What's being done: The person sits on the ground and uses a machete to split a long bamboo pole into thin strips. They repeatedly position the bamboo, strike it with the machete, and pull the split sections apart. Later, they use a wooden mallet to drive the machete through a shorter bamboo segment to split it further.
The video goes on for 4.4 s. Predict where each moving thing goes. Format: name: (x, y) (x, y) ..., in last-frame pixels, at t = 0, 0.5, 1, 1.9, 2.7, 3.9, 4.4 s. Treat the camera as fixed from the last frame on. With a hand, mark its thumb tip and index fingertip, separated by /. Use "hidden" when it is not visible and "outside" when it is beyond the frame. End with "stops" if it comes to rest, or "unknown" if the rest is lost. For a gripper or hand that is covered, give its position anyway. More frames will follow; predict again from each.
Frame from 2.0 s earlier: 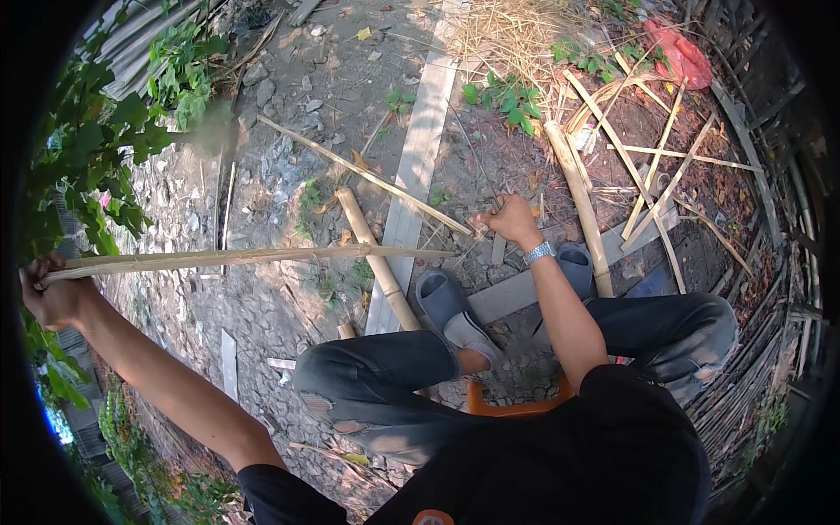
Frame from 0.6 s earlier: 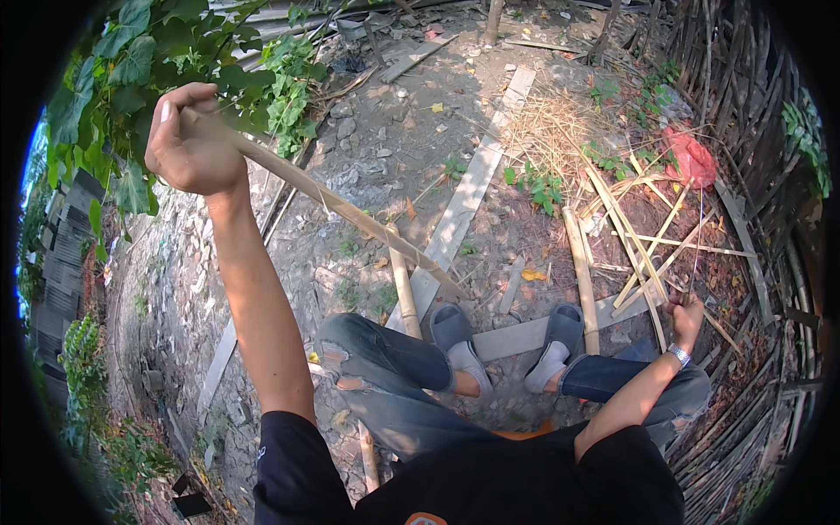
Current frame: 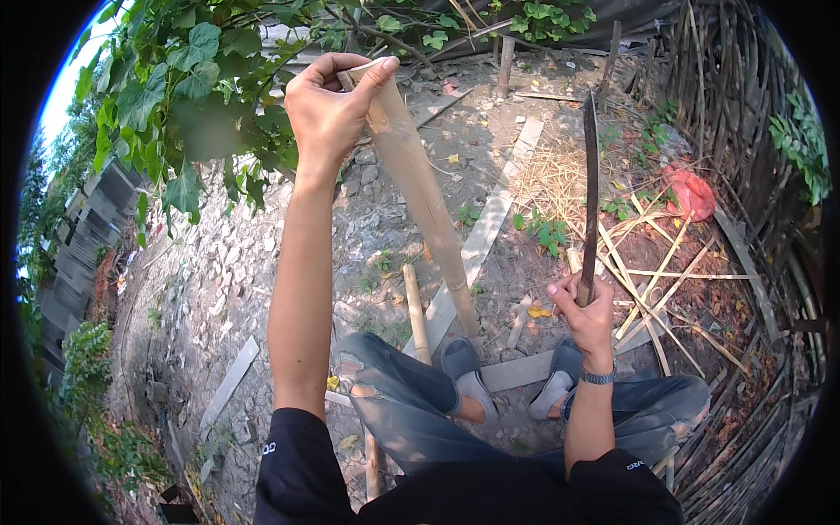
machete: (591, 197) (592, 207) (516, 133) (479, 247) (473, 236) (465, 234) (478, 241)
long split bamboo slat: (420, 190) (408, 201) (470, 188) (454, 189) (433, 190) (445, 199) (465, 194)
left hand: (394, 62)/(376, 68) (400, 168)/(390, 153) (477, 183)/(469, 160) (455, 145)/(445, 134) (424, 143)/(412, 135) (440, 172)/(427, 153) (461, 202)/(457, 208)
right hand: (553, 287)/(572, 299) (530, 292)/(551, 302) (479, 223)/(498, 220) (502, 302)/(508, 336) (493, 274)/(509, 305) (477, 260)/(476, 290) (460, 278)/(475, 288)

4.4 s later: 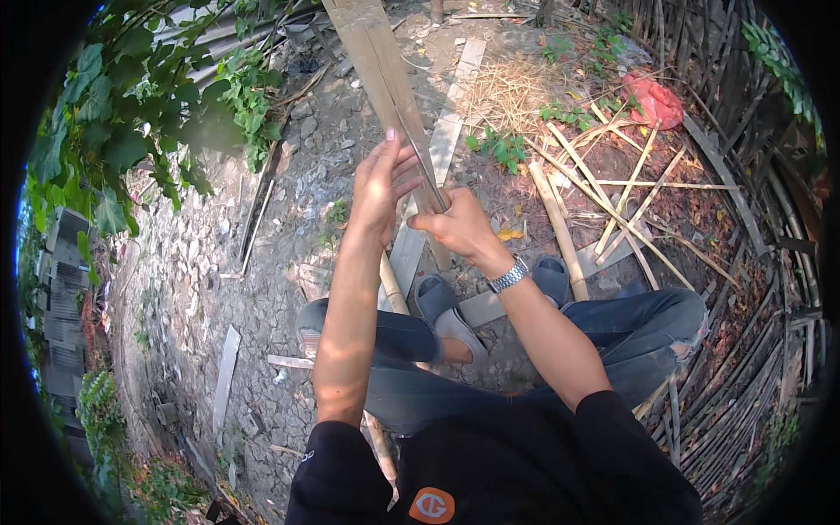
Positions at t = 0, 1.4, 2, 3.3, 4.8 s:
machete: (423, 168) (403, 183) (413, 111) (382, 64) (459, 180)
long split bamboo slat: (398, 118) (371, 109) (430, 101) (413, 86) (458, 105)
left hand: (391, 128)/(393, 137) (369, 167)/(408, 166) (404, 163)/(433, 164) (397, 163)/(425, 163) (378, 155)/(393, 154)
right hand: (409, 214)/(428, 222) (404, 219)/(423, 233) (438, 150)/(444, 152) (390, 136)/(405, 131) (462, 227)/(469, 234)

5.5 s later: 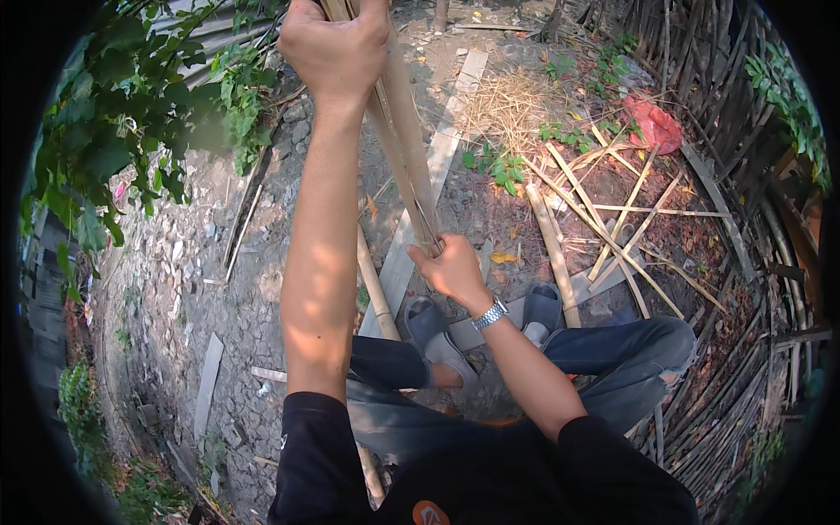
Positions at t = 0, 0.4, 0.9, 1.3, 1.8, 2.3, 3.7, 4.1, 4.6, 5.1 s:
machete: (423, 220) (403, 188) (401, 228) (412, 258) (406, 272) (389, 260) (375, 255) (412, 263) (411, 262) (406, 160)
long split bamboo slat: (396, 131) (385, 139) (355, 130) (358, 129) (339, 128) (327, 151) (294, 181) (345, 128) (311, 155) (343, 118)
left hand: outside outside/(317, 4) outside/(308, 3) outside/(313, 2) (292, 7)/(276, 17) (267, 17)/(257, 27) (181, 86)/(197, 93) (311, 119)/(266, 116) (336, 198)/(291, 192) outside
right hand: (418, 253)/(431, 259) (410, 281)/(417, 266) (418, 275)/(428, 272) (420, 300)/(429, 299) (400, 308)/(411, 301) (382, 296)/(394, 292) (401, 302)/(408, 305) (409, 278)/(405, 293) (412, 274)/(421, 282) (427, 192)/(434, 204)

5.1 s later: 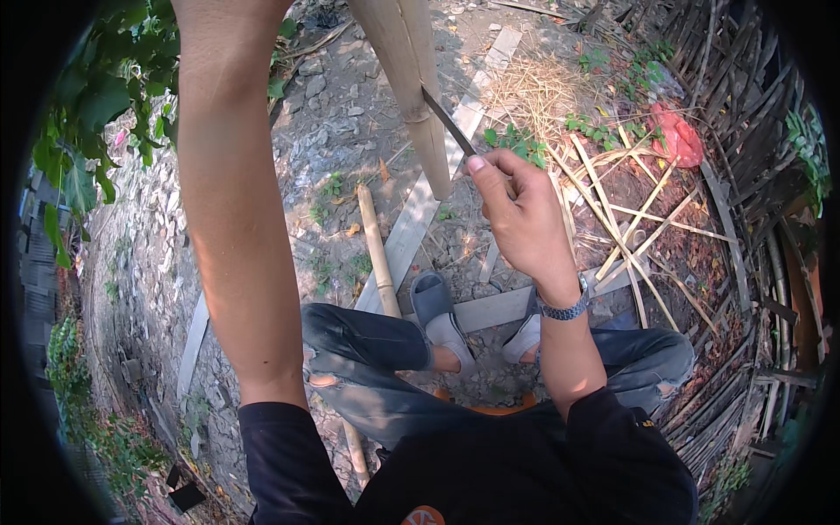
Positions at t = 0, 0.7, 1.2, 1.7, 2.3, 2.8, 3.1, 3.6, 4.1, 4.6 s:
machete: (453, 131) (408, 150) (414, 206) (401, 217) (419, 222) (444, 254) (461, 263) (478, 60) (504, 50) (723, 118)
long split bamboo slat: (407, 72) (359, 73) (335, 85) (307, 104) (312, 107) (299, 126) (304, 115) (369, 103) (271, 181) (228, 186)
flat bamboo strip: hidden hidden hidden (333, 67) (332, 86) (361, 79) (346, 98) (387, 102) (454, 12) (695, 166)
right hand: (474, 171)/(474, 184) (419, 168)/(432, 192) (414, 219)/(430, 236) (389, 263)/(398, 262) (418, 245)/(434, 255) (448, 278)/(455, 283) (465, 287)/(480, 290) (435, 138)/(450, 128) (473, 117)/(490, 112) (710, 146)/(706, 137)

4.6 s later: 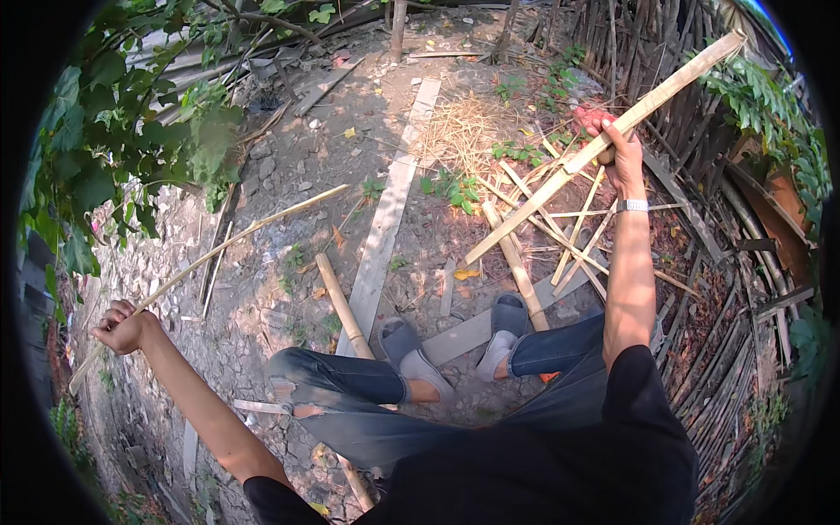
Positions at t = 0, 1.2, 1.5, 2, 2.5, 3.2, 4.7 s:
machete: (612, 92) (449, 237) (390, 161) (371, 271) (381, 276) (439, 178) (378, 188)
long split bamboo slat: (203, 259) (217, 239) (282, 203) (283, 199) (293, 194) (266, 204) (329, 160)
flat bamboo strip: (597, 147) (561, 249) stops
thin bamboo sliver: hidden (340, 209) (359, 196) (378, 202) (407, 250) (383, 244) (286, 272)
left hand: (93, 330)/(111, 323) (161, 230)/(186, 188) (214, 193)/(251, 162) (238, 184)/(274, 162) (249, 167)/(285, 156) (226, 175)/(249, 174) (328, 140)/(356, 131)
right hand: (605, 122)/(603, 117) (454, 275)/(462, 279) (394, 231)/(401, 253) (383, 303)/(388, 314) (394, 315)/(399, 321) (425, 230)/(438, 240) (329, 222)/(331, 229)

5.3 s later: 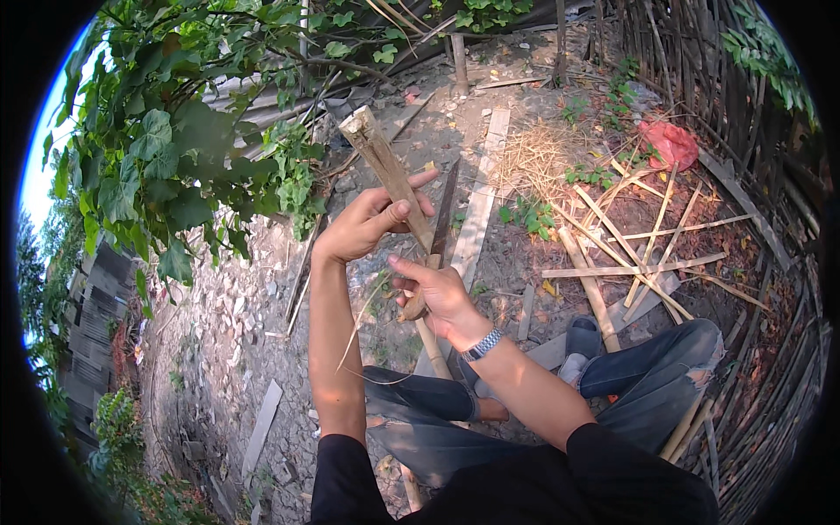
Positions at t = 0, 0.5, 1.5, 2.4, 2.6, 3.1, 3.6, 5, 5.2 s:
machete: (440, 234) (461, 235) (629, 250) (635, 251) (664, 250) (685, 269) (548, 231) (379, 190) (375, 183)
long split bamboo slat: (404, 199) (390, 201) (338, 272) (354, 286) (441, 256) (531, 238) (339, 226) (397, 208) (397, 210)
thin bamboo sliver: (365, 308) (402, 331) hidden hidden hidden hidden hidden hidden hidden
left hand: (410, 205)/(432, 184) (391, 195)/(408, 181) (316, 259)/(331, 255) (261, 284)/(292, 272) (360, 266)/(386, 249) (445, 252)/(471, 237) (349, 226)/(352, 220) (414, 237)/(420, 234) (413, 236)/(419, 233)
right hand: (396, 259)/(402, 263) (410, 276)/(424, 276) (600, 286)/(608, 284) (602, 291)/(607, 287) (622, 287)/(628, 291) (637, 293)/(642, 300) (541, 301)/(546, 293) (414, 268)/(411, 199) (425, 259)/(417, 198)

